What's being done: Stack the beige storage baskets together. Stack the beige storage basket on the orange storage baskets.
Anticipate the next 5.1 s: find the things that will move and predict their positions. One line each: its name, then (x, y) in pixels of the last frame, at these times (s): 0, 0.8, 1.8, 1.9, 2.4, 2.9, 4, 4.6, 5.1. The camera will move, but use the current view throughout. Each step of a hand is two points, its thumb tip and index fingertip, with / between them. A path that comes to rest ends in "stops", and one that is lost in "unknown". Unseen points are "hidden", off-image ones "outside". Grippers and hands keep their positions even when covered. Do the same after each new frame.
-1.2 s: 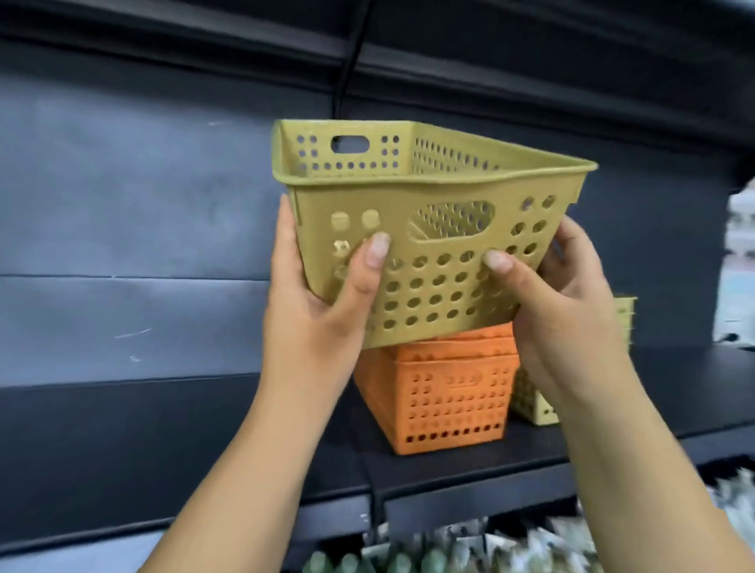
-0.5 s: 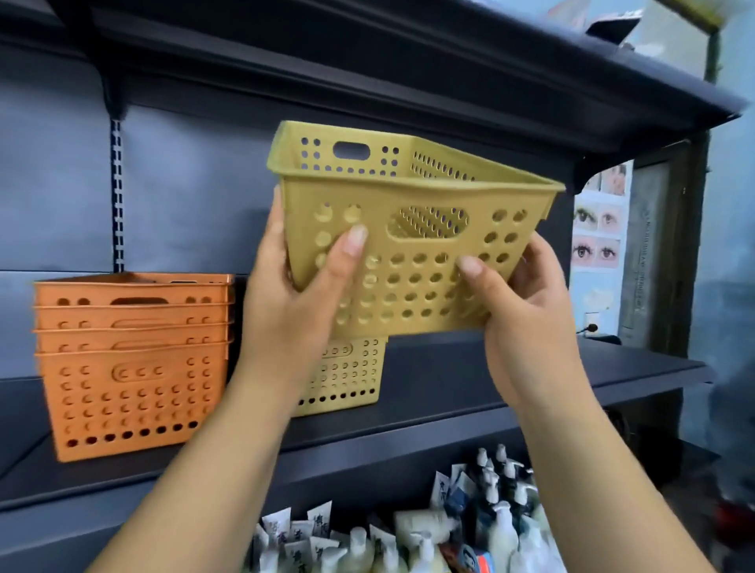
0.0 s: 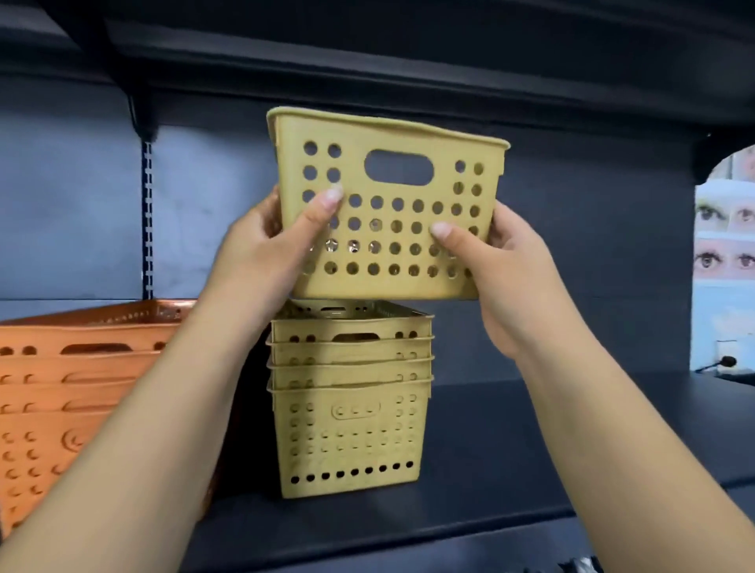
beige perforated storage basket: (387, 207) (351, 283) (460, 305) (454, 300) (462, 280) (462, 155) (211, 93) (198, 107) (207, 116)
stack of beige storage baskets: (352, 402) (352, 402) (446, 384) (439, 375) (441, 356) (407, 255) (156, 201) (140, 205) (141, 210)
left hand: (333, 188)/(338, 199) (308, 283)/(317, 285) (442, 366)/(434, 344) (419, 383)/(390, 337) (397, 338)/(348, 330) (359, 243)/(325, 197) (215, 263)/(114, 157) (214, 256)/(132, 180) (241, 275)/(163, 198)
right hand: (434, 222)/(435, 196) (404, 291)/(406, 270) (502, 396)/(557, 350) (508, 394)/(547, 347) (530, 377)/(529, 353) (492, 291)/(492, 271) (276, 237)/(252, 221) (244, 238)/(235, 231) (246, 252)/(237, 247)

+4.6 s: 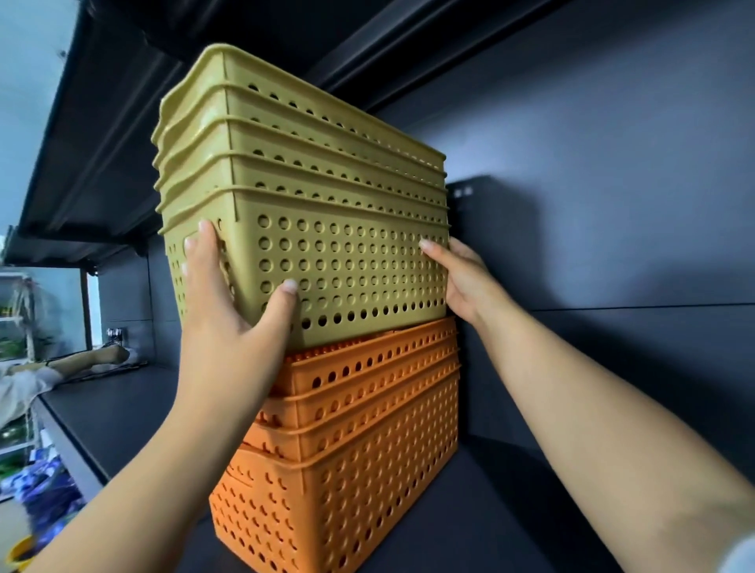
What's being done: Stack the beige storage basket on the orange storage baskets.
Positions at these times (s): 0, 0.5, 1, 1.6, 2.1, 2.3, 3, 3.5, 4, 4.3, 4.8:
beige perforated storage basket: (301, 104) (315, 111) (328, 166) (329, 221) (307, 234) (283, 239) (189, 226) (162, 244) (209, 273) (210, 272) (227, 270)
stack of beige storage baskets: (307, 230) (313, 235) (331, 270) (334, 287) (320, 289) (305, 292) (218, 275) (181, 277) (224, 303) (225, 303) (239, 300)
stack of orange storage baskets: (336, 443) (336, 443) (336, 443) (336, 443) (336, 420) (321, 423) (240, 388) (207, 358) (236, 382) (239, 380) (257, 375)
left hand: (297, 277)/(219, 208) (330, 297)/(254, 218) (334, 317)/(273, 262) (321, 334)/(253, 284) (193, 328)/(231, 324) (182, 329)/(229, 337) (125, 312)/(152, 321) (145, 305)/(165, 310) (174, 323)/(201, 323) (181, 329)/(201, 324) (195, 332)/(213, 325)
right hand: (415, 243)/(415, 235) (423, 258)/(422, 253) (443, 280)/(446, 277) (456, 287)/(454, 288) (443, 307)/(447, 311) (414, 319)/(426, 306) (272, 343)/(301, 292) (197, 326)/(228, 286) (229, 350)/(261, 316) (234, 347)/(269, 319) (256, 345)/(300, 335)

